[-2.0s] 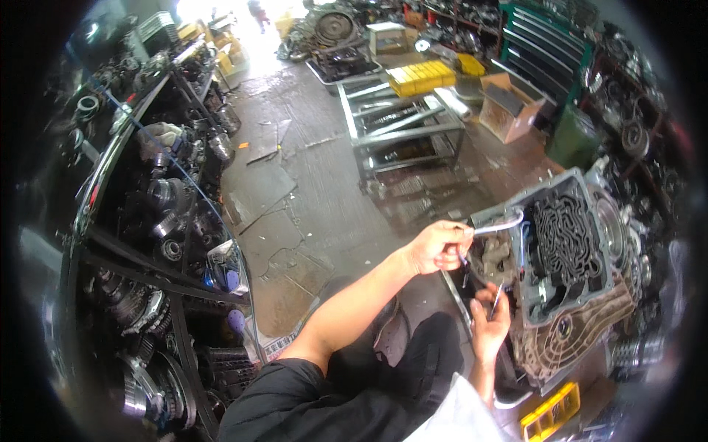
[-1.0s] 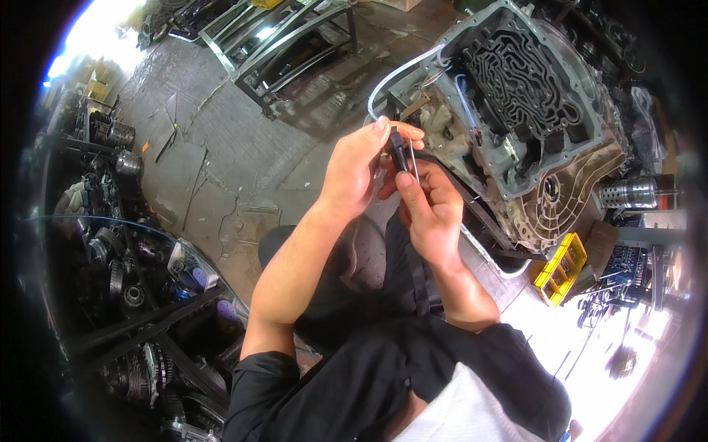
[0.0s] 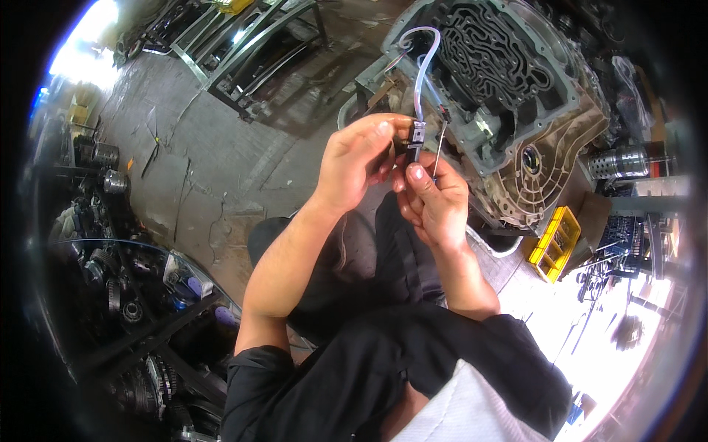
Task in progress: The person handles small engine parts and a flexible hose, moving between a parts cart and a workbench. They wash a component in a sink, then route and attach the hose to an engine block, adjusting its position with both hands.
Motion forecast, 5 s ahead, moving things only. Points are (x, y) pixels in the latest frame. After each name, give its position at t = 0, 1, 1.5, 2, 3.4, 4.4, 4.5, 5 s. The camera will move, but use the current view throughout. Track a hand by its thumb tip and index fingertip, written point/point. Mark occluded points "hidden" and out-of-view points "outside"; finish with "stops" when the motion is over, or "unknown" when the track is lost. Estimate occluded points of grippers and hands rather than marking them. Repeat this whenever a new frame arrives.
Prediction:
white sleeved wire hose with connector: (428, 59) (420, 74) (420, 77) (419, 77) (408, 80) (403, 71) (401, 70) (458, 55)
small black sensor: (415, 144) (387, 146) (387, 151) (385, 148) (377, 158) (346, 149) (349, 147) (326, 103)
small thin screwdriver: (439, 150) (433, 180) (430, 196) (426, 195) (407, 125) (420, 96) (415, 92) (365, 116)
left hand: (389, 125)/(408, 129) (378, 112)/(393, 139) (383, 121)/(397, 146) (376, 121)/(395, 146) (348, 111)/(395, 158) (320, 98)/(352, 148) (326, 97)/(356, 147) (304, 72)/(329, 85)
right hand: (414, 166)/(404, 164) (405, 184)/(402, 154) (403, 201)/(403, 160) (399, 201)/(401, 159) (389, 149)/(391, 140) (418, 109)/(411, 119) (419, 106)/(411, 118) (504, 124)/(497, 128)

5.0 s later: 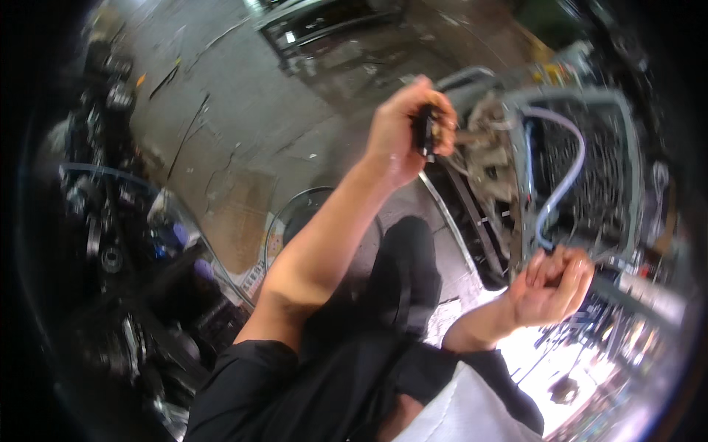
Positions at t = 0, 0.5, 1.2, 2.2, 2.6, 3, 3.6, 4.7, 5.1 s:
white sleeved wire hose with connector: (575, 168) (565, 169) (565, 169) (565, 169) (565, 169) (565, 169) (565, 169) (534, 120) (534, 77)
small black sensor: (426, 131) hidden hidden hidden hidden hidden hidden (456, 207) (451, 170)
small thin screwdriver: (496, 216) (433, 266) (119, 437) hidden hidden hidden hidden hidden hidden
orange air blow gun: hidden outside outside outside outside outside outside (574, 341) (550, 327)
left hand: (415, 82)/(438, 114) (210, 374)/(213, 366) outside outside outside outside outside (437, 173)/(459, 196) (444, 145)/(453, 146)
right hand: (578, 262)/(571, 261) (453, 283)/(459, 278) (122, 441)/(121, 436) outside outside outside outside (553, 356)/(555, 336) (529, 349)/(539, 315)

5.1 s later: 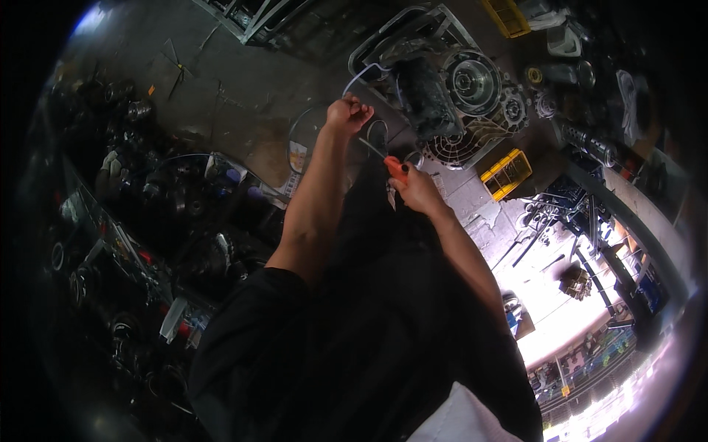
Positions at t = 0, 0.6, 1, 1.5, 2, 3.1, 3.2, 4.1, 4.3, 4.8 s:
white sleeved wire hose with connector: (360, 75) (360, 71) (362, 63) (374, 68) (371, 65) hidden hidden (410, 92) stops
orange air blow gun: (394, 167) (388, 150) (409, 147) (415, 144) (418, 150) (256, 324) (251, 335) (275, 336) (275, 336) hidden
left hand: (352, 98)/(352, 100) (352, 90)/(361, 94) (352, 80)/(371, 80) (371, 80)/(373, 90) (375, 73)/(382, 70) (349, 291)/(348, 288) (368, 291)/(368, 288) (329, 285)/(330, 281) (326, 280)/(326, 276) (289, 229)/(291, 224)
right hand: (392, 178)/(404, 165) (385, 163)/(399, 150) (399, 163)/(411, 152) (403, 159)/(409, 151) (414, 157)/(420, 146) (265, 327)/(252, 319) (261, 337)/(251, 331) (389, 184)/(389, 187) (412, 152)/(408, 156) (425, 101)/(422, 105)

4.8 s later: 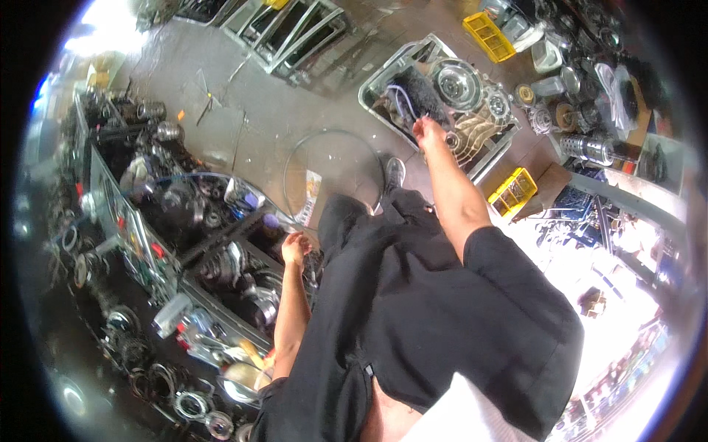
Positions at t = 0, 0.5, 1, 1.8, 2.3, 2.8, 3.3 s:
white sleeved wire hose with connector: (404, 97) (404, 99) (406, 87) (411, 86) (416, 88) stops
left hand: (301, 236)/(303, 232) (369, 107)/(369, 108) (399, 100)/(398, 105) (408, 102)/(405, 108) (403, 96)/(400, 103) stops
right hand: (424, 116)/(421, 120) (416, 129)/(418, 126) (426, 130)/(427, 128) (426, 129)/(427, 125) (432, 122)/(428, 121) (429, 119)/(425, 119) (424, 122)/(426, 123)

